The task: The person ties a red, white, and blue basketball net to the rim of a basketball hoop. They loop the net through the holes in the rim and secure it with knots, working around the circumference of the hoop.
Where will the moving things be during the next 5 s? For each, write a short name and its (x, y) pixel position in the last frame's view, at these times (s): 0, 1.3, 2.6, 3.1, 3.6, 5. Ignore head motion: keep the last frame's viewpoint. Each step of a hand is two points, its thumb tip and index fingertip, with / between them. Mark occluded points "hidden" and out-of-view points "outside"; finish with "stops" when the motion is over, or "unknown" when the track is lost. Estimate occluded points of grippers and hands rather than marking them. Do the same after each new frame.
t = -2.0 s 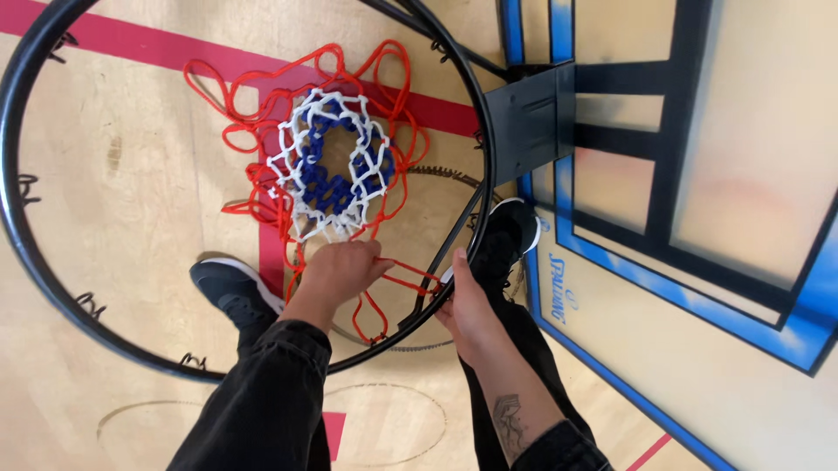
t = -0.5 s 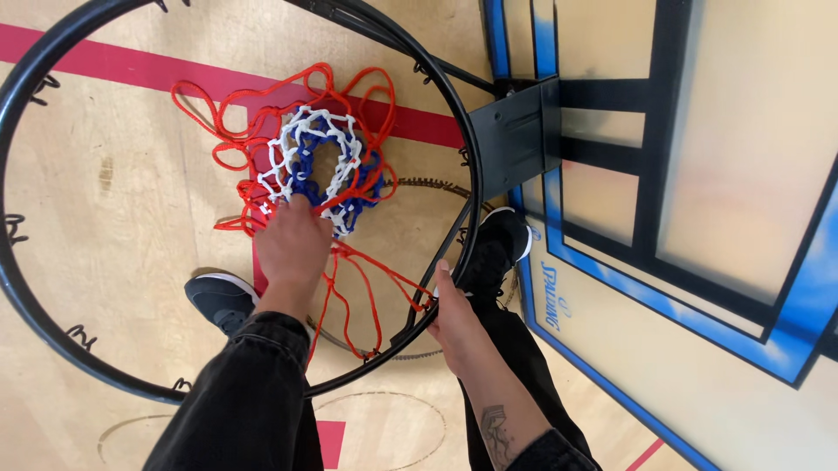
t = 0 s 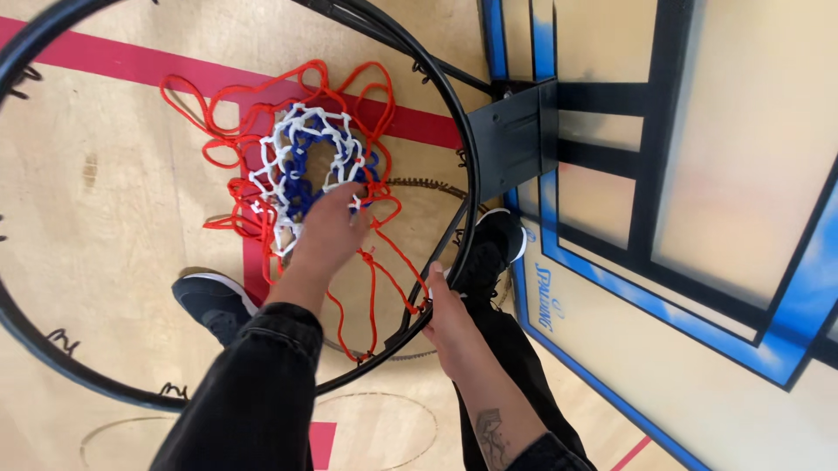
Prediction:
red, white and blue basketball net: (308, 181) (316, 177) (328, 178) (326, 182) (327, 179) (320, 178)
left hand: (364, 212)/(357, 188) (371, 164)/(375, 161) (453, 259)/(466, 242) (456, 256)/(464, 240) (462, 246)/(461, 236) (460, 224)/(451, 225)
right hand: (435, 260)/(435, 289) (427, 273)/(452, 290) (478, 245)/(482, 225) (477, 247)/(467, 230) (477, 236)/(472, 220) (465, 226)/(459, 225)

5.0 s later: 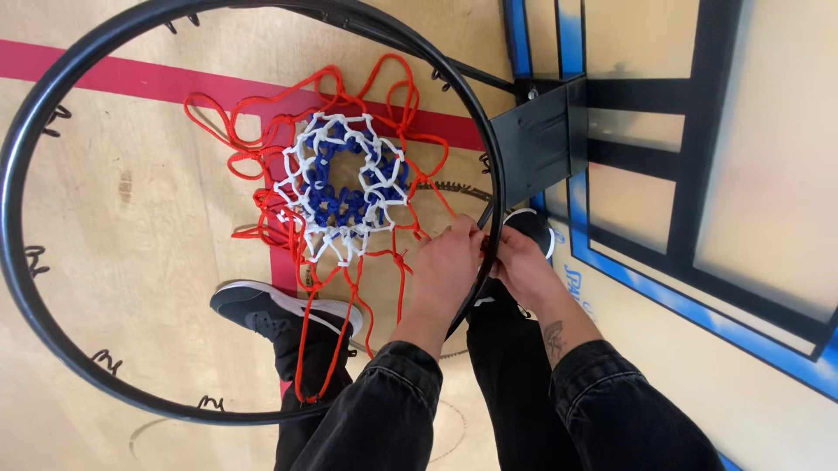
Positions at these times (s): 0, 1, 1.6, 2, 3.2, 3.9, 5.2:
red, white and blue basketball net: (338, 194) (337, 203) (336, 214) (338, 205) (333, 198) stops
left hand: (480, 235)/(471, 236) (477, 248)/(476, 244) (489, 255)/(489, 251) (467, 244)/(464, 238) (384, 224)/(363, 173) (376, 215)/(357, 164) (402, 198)/(369, 195)
right hand: (485, 235)/(479, 234) (490, 252)/(483, 236) (466, 285)/(488, 241) (455, 302)/(496, 259) (442, 266)/(478, 245) (477, 266)/(493, 259) (484, 269)/(493, 249)

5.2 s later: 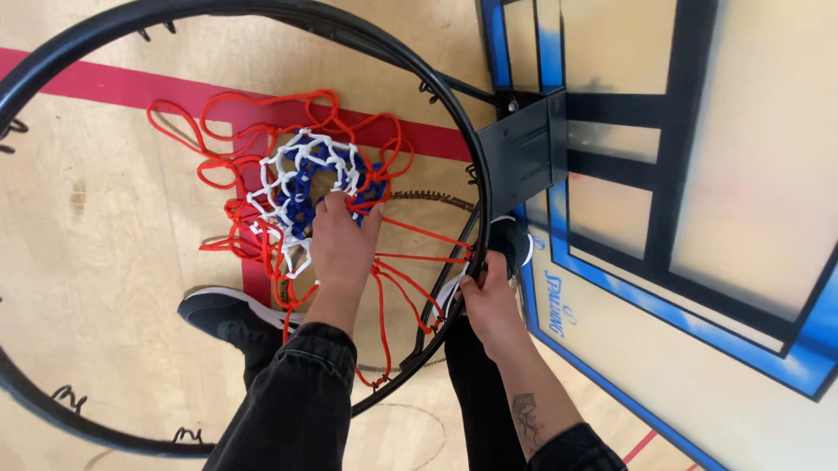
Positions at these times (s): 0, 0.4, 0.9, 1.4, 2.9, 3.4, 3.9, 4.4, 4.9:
red, white and blue basketball net: (312, 203) (308, 203) (310, 201) (309, 207) (280, 235) (144, 308) (183, 278) (171, 287) (236, 275)
left hand: (381, 204)/(346, 201) (355, 223)/(341, 211) (343, 222)/(328, 214) (341, 271)/(334, 255) (132, 444)/(173, 400) (112, 437)/(144, 402) (110, 424)/(180, 398) (116, 433)/(183, 402) (188, 453)/(209, 431)
right hand: (467, 274)/(474, 254) (461, 271)/(470, 259) (459, 268)/(470, 258) (458, 268)/(473, 255) (255, 325)/(269, 280) (120, 276)/(118, 248) (233, 343)/(258, 364) (209, 353)/(198, 336) (220, 422)/(217, 413)

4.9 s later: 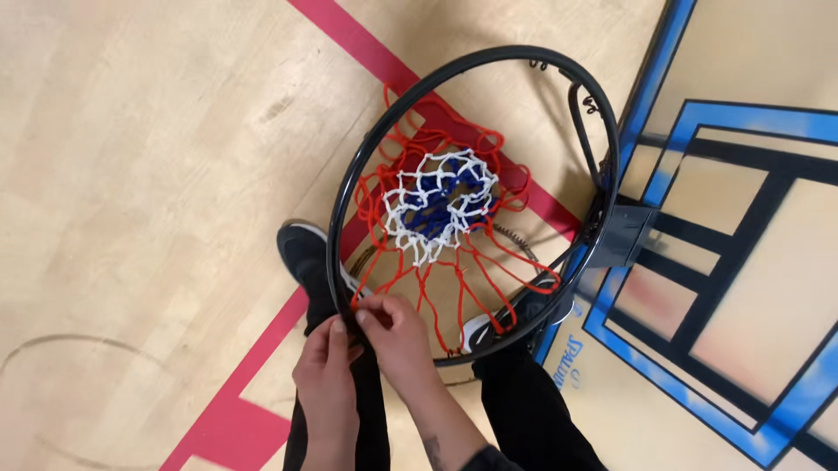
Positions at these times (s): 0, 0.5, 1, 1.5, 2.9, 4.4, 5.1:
red, white and blue basketball net: (440, 212) (448, 210) (425, 221) (387, 213) (403, 215) (414, 216) (412, 218)
left hand: (337, 323)/(348, 317) (346, 338)/(338, 315) (337, 330)/(340, 316) (357, 324)/(356, 318) (344, 308)/(354, 300) (333, 289)/(356, 313) (343, 286)/(371, 295)
right hand: (363, 313)/(360, 306) (373, 321)/(350, 309) (365, 326)/(352, 313) (363, 324)/(361, 315) (359, 296)/(352, 293) (365, 295)/(365, 291) (363, 284)/(361, 284)

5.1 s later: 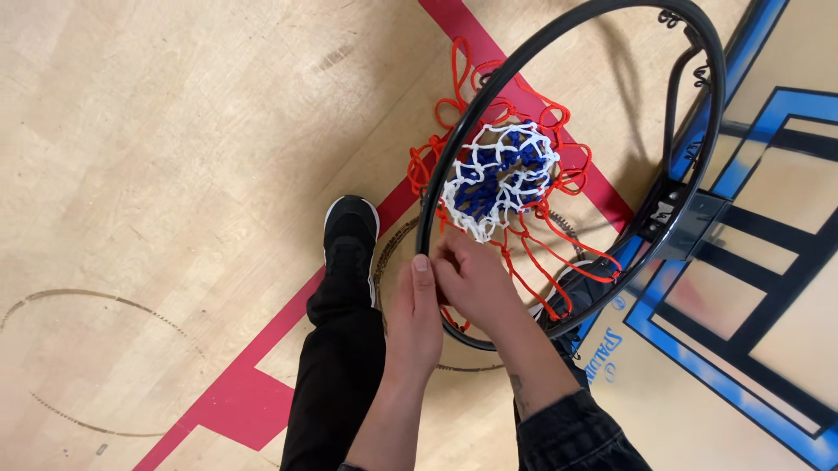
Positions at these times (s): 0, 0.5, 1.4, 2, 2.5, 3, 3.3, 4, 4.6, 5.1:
red, white and blue basketball net: (500, 191) (508, 187) (525, 179) (541, 180) (539, 171) (513, 175) (506, 178) (506, 167) (500, 175) (512, 169)
left hand: (420, 259)/(442, 271) (420, 249)/(439, 261) (397, 237)/(450, 237) (387, 232)/(458, 244) (395, 228)/(422, 205) (395, 225)/(430, 212) (389, 233)/(436, 224) (390, 225)/(426, 217) (393, 223)/(428, 216) (401, 214)/(457, 213)
right hand: (439, 259)/(435, 259) (434, 253)/(439, 280) (436, 289)/(432, 276) (473, 280)/(447, 251) (473, 266)/(457, 252) (451, 205)/(427, 196) (482, 160)/(464, 163) (458, 162)/(458, 162) (432, 216)/(438, 211) (554, 83)/(555, 79)

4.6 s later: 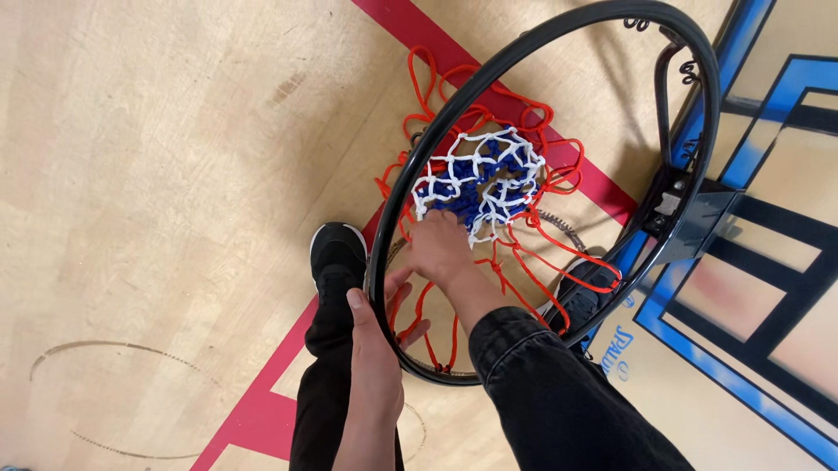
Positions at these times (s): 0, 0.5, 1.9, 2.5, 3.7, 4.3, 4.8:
red, white and blue basketball net: (479, 194) (479, 209) (492, 205) (488, 209) (470, 205) (454, 202) (464, 201)
left hand: (351, 292)/(395, 267) (354, 288)/(422, 266) (355, 288)/(361, 269) (355, 282)/(366, 264) (368, 278)/(369, 276) (361, 271)/(368, 272) (361, 259)/(363, 254)
right hand: (411, 247)/(418, 238) (513, 110)/(514, 107) (398, 281)/(375, 276) (394, 274)/(374, 266) (403, 266)/(387, 269) (402, 264)/(383, 267) (387, 258)/(368, 241)

